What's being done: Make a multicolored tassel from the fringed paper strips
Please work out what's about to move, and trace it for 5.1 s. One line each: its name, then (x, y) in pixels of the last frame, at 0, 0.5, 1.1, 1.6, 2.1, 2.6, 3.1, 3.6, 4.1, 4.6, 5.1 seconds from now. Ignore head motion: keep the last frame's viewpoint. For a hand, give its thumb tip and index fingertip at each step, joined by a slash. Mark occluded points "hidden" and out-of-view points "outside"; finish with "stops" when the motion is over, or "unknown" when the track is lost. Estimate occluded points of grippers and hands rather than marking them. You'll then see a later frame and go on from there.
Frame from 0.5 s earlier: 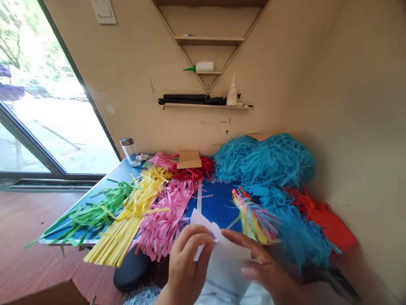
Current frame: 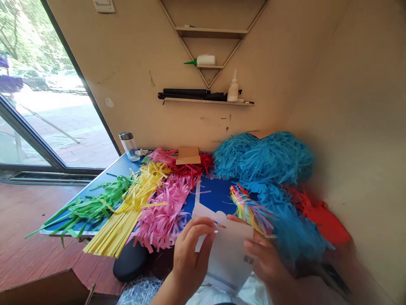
clear packaging bag with white card: (225, 250) (222, 247) (226, 247) (222, 248) (202, 250) (191, 231) (218, 243) (224, 247) (231, 246) (229, 243) (243, 251)
left hand: (208, 233)/(213, 236) (217, 245)/(225, 239) (227, 241)/(230, 240) (207, 242)/(212, 248) (207, 280)/(201, 234) (170, 215)/(167, 226) (201, 220)/(200, 217) (220, 235)/(222, 237) (229, 227)/(217, 230) (230, 222)/(218, 229) (219, 253)/(233, 258)
right hand: (246, 244)/(226, 222) (237, 242)/(227, 231) (241, 242)/(232, 231) (240, 233)/(233, 233) outside/(203, 265) (203, 217)/(196, 201) (226, 231)/(228, 224) (233, 240)/(240, 216) (239, 239)/(237, 234) unknown

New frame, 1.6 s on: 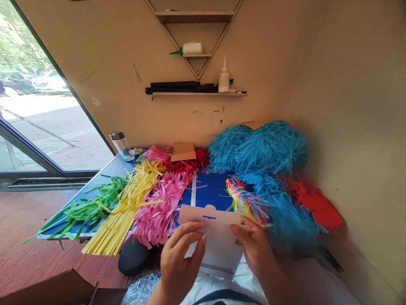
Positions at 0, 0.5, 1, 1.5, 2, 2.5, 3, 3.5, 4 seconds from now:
clear packaging bag with white card: (214, 241) (192, 246) (180, 228) (211, 237) (216, 241) (223, 239) (220, 236) (234, 244) (221, 269)
left hand: (198, 237)/(203, 242) (196, 275)/(193, 230) (155, 214)/(153, 225) (192, 215)/(192, 213) (210, 230)/(213, 231) (221, 221)/(208, 225) (221, 216)/(210, 223) (209, 248)/(224, 251) unknown
right hand: (232, 226)/(226, 226) outside/(193, 260) (192, 213)/(187, 197) (220, 225)/(223, 217) (226, 233)/(233, 209) (231, 232)/(229, 228) unknown

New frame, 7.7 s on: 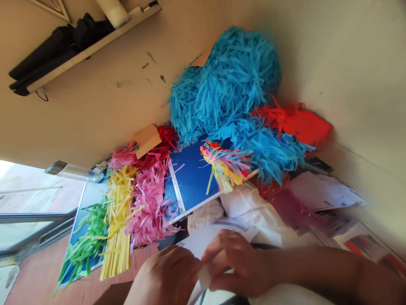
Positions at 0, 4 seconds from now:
clear packaging bag with white card: (203, 252) (195, 260)
left hand: (193, 269)/(199, 272) (181, 293)/(167, 289)

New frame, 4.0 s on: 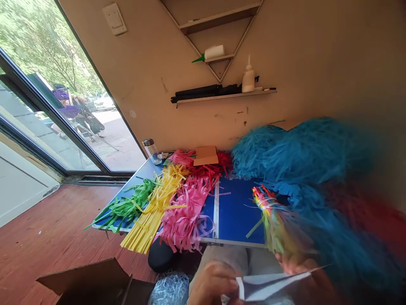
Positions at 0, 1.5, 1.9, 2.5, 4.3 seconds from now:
clear packaging bag with white card: (271, 286) (245, 232) (240, 229) (238, 227) (229, 280)

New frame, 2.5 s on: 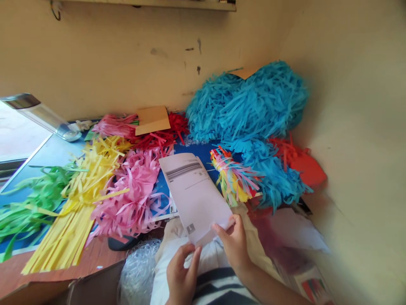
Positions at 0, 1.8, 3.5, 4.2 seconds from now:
clear packaging bag with white card: (195, 197) (166, 302) (209, 243) (208, 253)
left hand: (199, 249)/(193, 249) (155, 266)/(136, 300) (182, 231)/(190, 230) (177, 233)/(189, 221)

